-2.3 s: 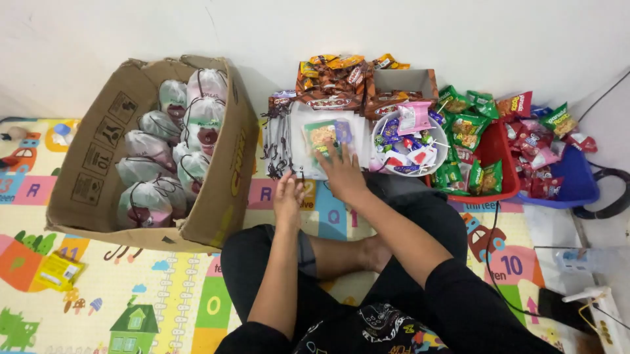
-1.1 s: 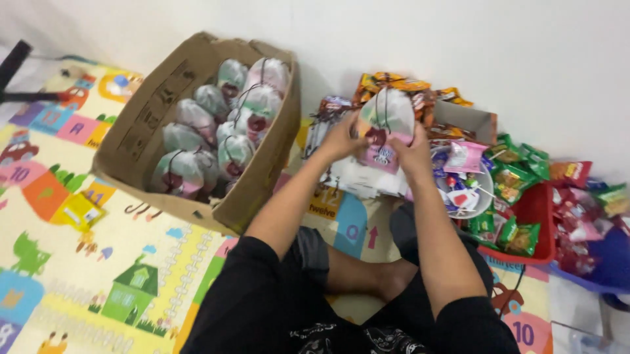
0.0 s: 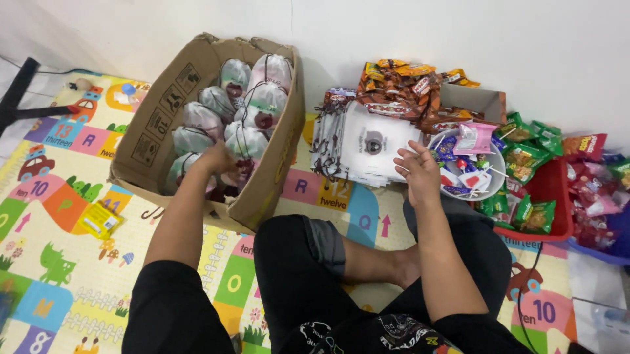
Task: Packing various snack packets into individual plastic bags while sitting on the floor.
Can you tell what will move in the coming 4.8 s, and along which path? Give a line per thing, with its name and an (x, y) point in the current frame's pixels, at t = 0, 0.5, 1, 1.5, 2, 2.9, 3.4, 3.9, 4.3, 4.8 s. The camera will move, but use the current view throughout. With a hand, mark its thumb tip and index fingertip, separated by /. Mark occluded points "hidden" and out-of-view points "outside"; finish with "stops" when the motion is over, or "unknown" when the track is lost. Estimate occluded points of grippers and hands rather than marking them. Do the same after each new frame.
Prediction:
filled translucent drawstring bag: (232, 177) (240, 167) stops
translucent drawstring bag with bear print: (376, 144) (376, 144) (378, 147) (386, 134) (379, 148) (392, 149) stops
green Garuda Rosta snack packet: (523, 160) (523, 160) (523, 160) (523, 160) (523, 160) (523, 160) (527, 167) (461, 219) (411, 231) (458, 177)
left hand: (243, 173)/(227, 153) (314, 129)/(312, 124) (338, 142)/(337, 140) (378, 172)/(378, 172) (368, 178)/(377, 171) (372, 182)/(385, 183) (373, 182)/(390, 175) (436, 186)/(444, 187) (389, 194)/(397, 195) (400, 196)/(395, 175)
right hand: (406, 157)/(411, 142) (369, 171)/(374, 149) (362, 186)/(371, 155) (406, 176)/(402, 168) (382, 186)/(375, 178) (538, 178)/(552, 172) (528, 174)/(533, 173) (484, 220)/(477, 221) (430, 224)/(422, 226) (460, 180)/(476, 170)

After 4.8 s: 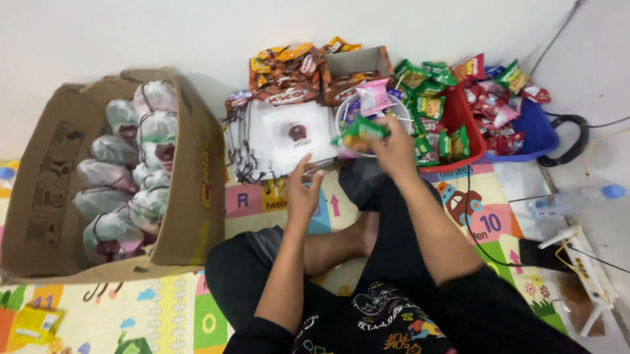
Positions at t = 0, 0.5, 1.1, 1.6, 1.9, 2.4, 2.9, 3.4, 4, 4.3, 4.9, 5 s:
green Garuda Rosta snack packet: (360, 135) (347, 97) (361, 96) (361, 96) (361, 96) (361, 96) (361, 96) (361, 96) (362, 89) (340, 165) (321, 145) (316, 139)
small orange snack packet: hidden hidden hidden hidden hidden (351, 50) (358, 163) (380, 127) stops
left hand: (322, 171)/(310, 154) (319, 165)/(311, 147) (319, 151)/(311, 136) (310, 154)/(304, 140) (305, 157)/(300, 144) (307, 150)/(307, 139) (337, 157)/(340, 157) (308, 166)/(309, 154) (308, 149)/(309, 147) (313, 151)/(313, 147) (313, 161)/(319, 150) (314, 165)/(323, 152)
right hand: (367, 137)/(377, 122) (351, 98)/(350, 78) (469, 109)/(468, 104) (360, 82)/(359, 78) (366, 81)/(363, 75) (362, 60)/(361, 44) (369, 164)/(371, 165) (391, 105)/(395, 88) (365, 100)/(378, 74) (350, 162)/(356, 154) (330, 172)/(334, 150) (328, 165)/(323, 151)

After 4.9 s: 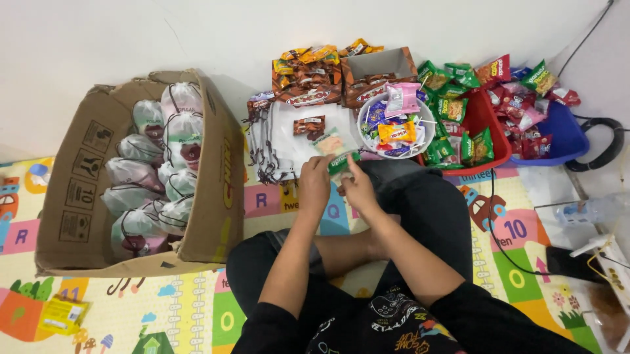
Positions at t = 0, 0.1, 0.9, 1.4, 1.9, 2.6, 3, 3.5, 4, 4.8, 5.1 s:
translucent drawstring bag with bear print: (320, 141) (321, 138) (321, 133) (328, 129) (328, 129) (328, 129) (328, 129) (331, 131) (329, 131) (324, 142) (327, 141)
green Garuda Rosta snack packet: (335, 150) (330, 145) (325, 125) (336, 123) (336, 123) (336, 123) (336, 123) (336, 123) (334, 123) (324, 131) (327, 129)
pink panda snack packet: (403, 99) (403, 99) (403, 99) (401, 99) (382, 110) (348, 152) (351, 168) (357, 182) (344, 160) (325, 149) (321, 148)
left hand: (326, 167)/(333, 156) (328, 171)/(337, 158) (322, 177)/(330, 164) (329, 172)/(314, 148) (338, 157)/(342, 151) (334, 156)/(326, 146) (334, 160)/(335, 158) (323, 170)/(326, 160) (332, 169)/(337, 164) (320, 144)/(310, 145) (326, 151)/(311, 140)
right hand: (343, 177)/(347, 156) (341, 171)/(336, 157) (335, 157)/(330, 147) (409, 104)/(417, 95) (392, 115)/(395, 105) (371, 153)/(372, 140) (364, 164)/(367, 159) (370, 183)/(374, 178) (350, 161)/(358, 158) (338, 165)/(345, 166) (338, 161)/(347, 163)

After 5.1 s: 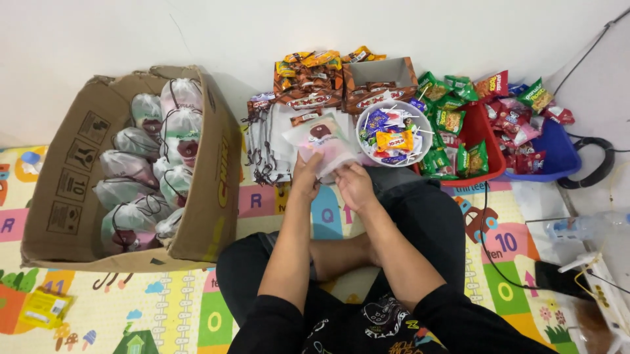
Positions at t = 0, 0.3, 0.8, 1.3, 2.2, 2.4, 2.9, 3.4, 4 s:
translucent drawstring bag with bear print: (323, 142) (323, 142) (318, 144) (327, 143) (331, 147) (328, 149) (337, 151) (309, 150) (316, 142)
green Garuda Rosta snack packet: (323, 130) (323, 132) (319, 125) (326, 125) (334, 130) (332, 131) (346, 134) (314, 138) (302, 137)
pink panda snack packet: (317, 148) (319, 150) (312, 152) (311, 152) (318, 151) (314, 149) (319, 146) (292, 143) (329, 140)
left hand: (322, 152)/(307, 141) (338, 164)/(315, 146) (310, 143)/(308, 148) (324, 148)/(319, 145) (335, 158)/(312, 149) (328, 144)/(308, 140) (334, 152)/(334, 153) (304, 147)/(303, 149) (331, 158)/(322, 149)
right hand: (332, 162)/(342, 165) (334, 168)/(337, 163) (327, 176)/(322, 163) (330, 174)/(329, 154) (341, 170)/(337, 156) (334, 177)/(331, 159) (331, 183)/(328, 160) (352, 166)/(348, 157) (340, 146)/(321, 147)

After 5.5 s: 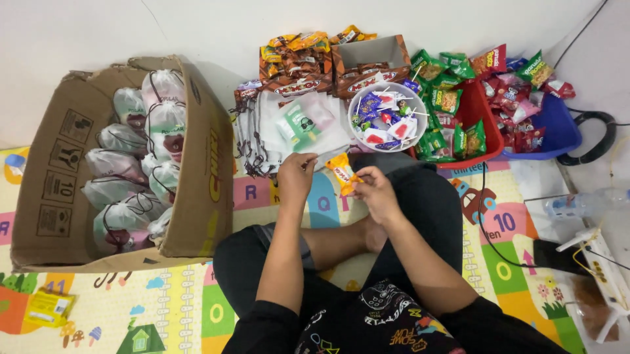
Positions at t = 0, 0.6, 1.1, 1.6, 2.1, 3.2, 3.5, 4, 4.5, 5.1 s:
translucent drawstring bag with bear print: (310, 125) (313, 128) (311, 129) (307, 127) (310, 133) (305, 131) (300, 136) (302, 140) (300, 123) (278, 126)
green Garuda Rosta snack packet: (298, 124) (297, 128) (294, 129) (294, 126) (293, 130) (292, 128) (291, 132) (294, 133) (297, 116) (263, 126)
small orange snack packet: (344, 173) (326, 133) (320, 124) (316, 113) (314, 116) (313, 116) (311, 121) (316, 124) hidden hidden
pink panda snack packet: (318, 112) (321, 115) hidden hidden hidden hidden hidden hidden hidden (291, 151)
left hand: (313, 160)/(314, 156) (320, 162)/(326, 156) (317, 162)/(323, 155) (317, 162)/(323, 153) (296, 171)/(297, 163) (269, 185)/(275, 184) (245, 191)/(249, 189) (259, 183)/(263, 174) (286, 159)/(249, 123) (288, 144)/(265, 119)
right hand: (352, 184)/(358, 173) (336, 155)/(339, 152) (318, 155)/(322, 148) (320, 152)/(325, 159) (352, 164)/(355, 157) (359, 159)/(356, 156) (372, 155)/(368, 154) (327, 181)/(299, 143) (319, 113)/(312, 103) (289, 147)/(292, 116)

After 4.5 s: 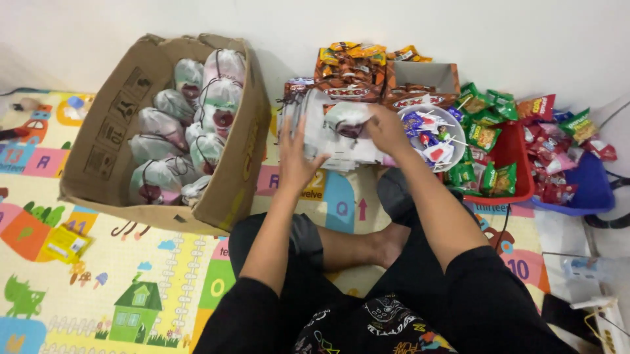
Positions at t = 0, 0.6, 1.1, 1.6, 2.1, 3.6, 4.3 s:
translucent drawstring bag with bear print: (346, 125) (332, 121) (175, 105) (209, 142) (205, 147) stops
green Garuda Rosta snack packet: (345, 118) (318, 119) (157, 107) hidden hidden hidden hidden
pink panda snack packet: hidden (337, 147) (197, 122) hidden hidden hidden hidden
translucent drawstring bag with bear print: hidden hidden (342, 128) (342, 128) (332, 128) (354, 129) (356, 133)
left hand: (327, 155)/(304, 113) (336, 140)/(319, 113) (186, 132)/(165, 117) (208, 168)/(195, 153) (303, 125)/(299, 119) (347, 171)/(354, 164) (338, 167)/(350, 154)
right hand: (365, 120)/(360, 110) (335, 143)/(344, 116) (370, 150)/(371, 135) (368, 158)/(368, 144) (339, 126)/(334, 120) (355, 167)/(349, 155) (351, 148)/(350, 140)

